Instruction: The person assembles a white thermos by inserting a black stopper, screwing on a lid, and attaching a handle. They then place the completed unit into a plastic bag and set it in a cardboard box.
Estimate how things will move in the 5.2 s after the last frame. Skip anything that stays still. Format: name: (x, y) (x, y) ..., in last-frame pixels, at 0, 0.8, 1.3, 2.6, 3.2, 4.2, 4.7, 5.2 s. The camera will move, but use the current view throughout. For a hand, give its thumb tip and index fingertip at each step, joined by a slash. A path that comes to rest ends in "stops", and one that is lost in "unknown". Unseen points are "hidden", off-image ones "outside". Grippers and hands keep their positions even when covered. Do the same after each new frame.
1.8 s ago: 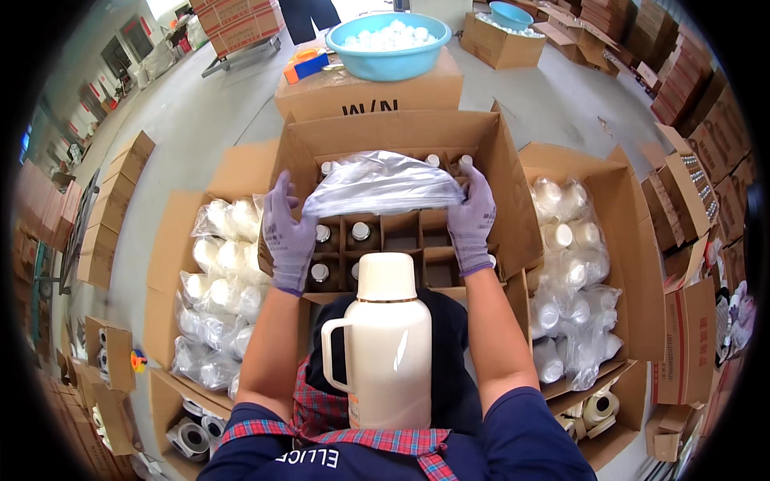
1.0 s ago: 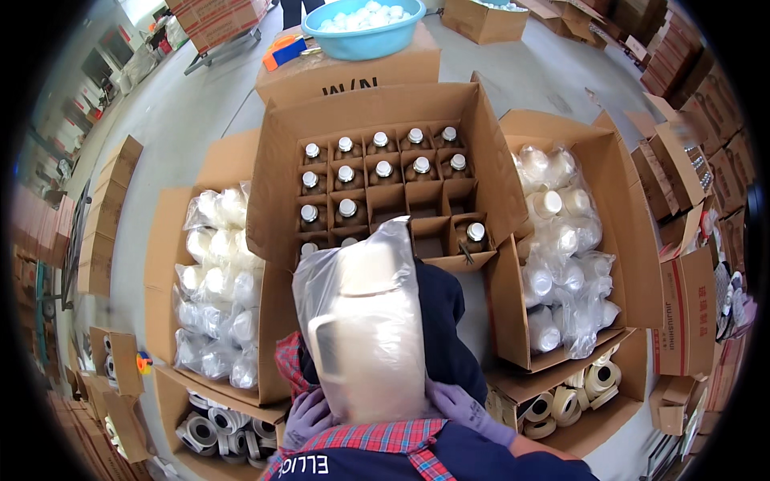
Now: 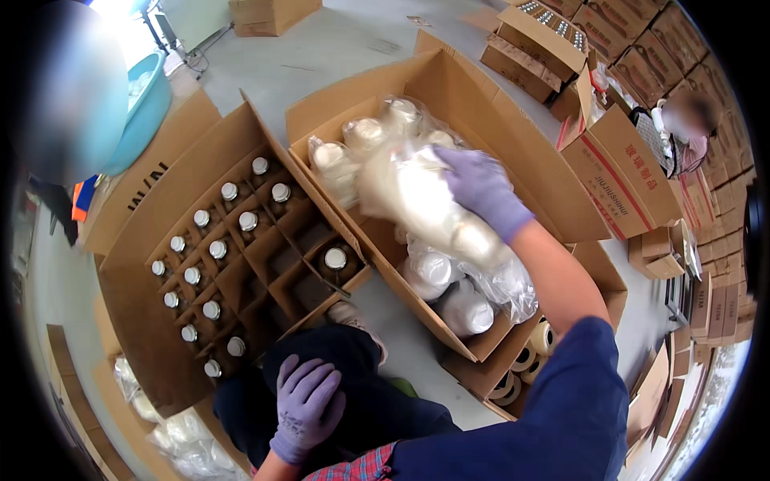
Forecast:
cream thermos with handle and lid: (423, 202) (403, 229) stops
clear plastic bag: (423, 200) (403, 228) stops
cream thermos shell with handle: (393, 186) (393, 186) (396, 163) (277, 433) (283, 441) (406, 383) (378, 372) (433, 387)
silver glass thermos liner: (238, 346) (238, 346) (238, 346) (199, 343) (218, 406) hidden hidden hidden
cream thermos cup lid: (405, 170) (405, 170) (400, 141) hidden outside (297, 480) outside outside
left hand: (336, 397)/(337, 379) (334, 379)/(332, 363) (336, 393)/(337, 378) (184, 419)/(186, 402) (233, 447)/(199, 406) outside/(267, 445) outside outside
right hand: (447, 174)/(437, 154) (421, 157)/(426, 158) (427, 169)/(430, 157) (213, 347)/(195, 321) (212, 408)/(200, 386) (358, 370)/(346, 364) (375, 389)/(362, 383) (406, 385)/(392, 377)

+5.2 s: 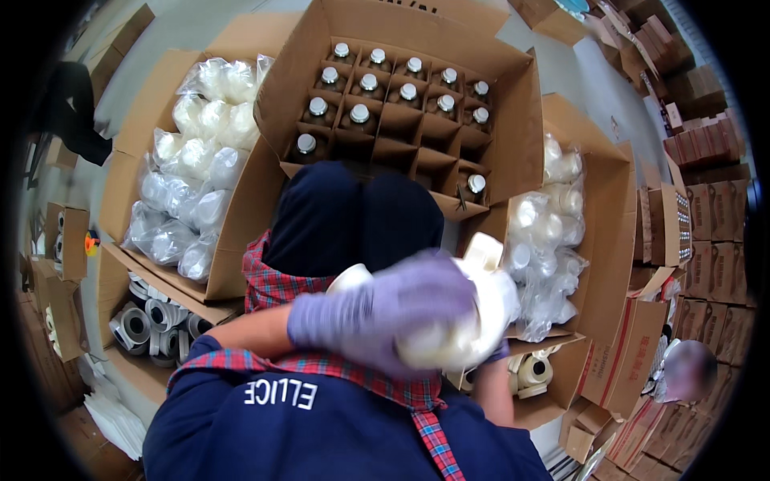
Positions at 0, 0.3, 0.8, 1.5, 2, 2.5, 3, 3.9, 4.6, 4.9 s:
cream thermos shell with handle: (472, 313) (466, 291) (448, 276) (442, 269) (439, 277) (407, 232) (362, 262) (369, 243) stops
cream thermos cup lid: (427, 343) (348, 273) (351, 232) (334, 245) (345, 229) (330, 287) (339, 302) (356, 328) (356, 328) hidden
cream threaded base with black stopper: hidden hidden hidden hidden hidden hidden hidden (487, 355) (427, 107) (379, 72)
left hand: (422, 360)/(456, 300) (334, 305)/(347, 248) (346, 245)/(330, 200) (334, 263)/(336, 226) (348, 224)/(357, 199) (317, 293)/(318, 249) (323, 162)/(338, 165) (260, 143)/(250, 106) (418, 166)/(386, 61) (385, 122)/(346, 40)
right hand: (483, 287)/(475, 274) (490, 279)/(482, 267) (487, 271)/(478, 259) (480, 268)/(474, 257) (480, 312)/(495, 274) (458, 246)/(463, 205) (351, 203)/(363, 185) (491, 355)/(500, 361) (447, 157)/(480, 106) (408, 110)/(439, 64)

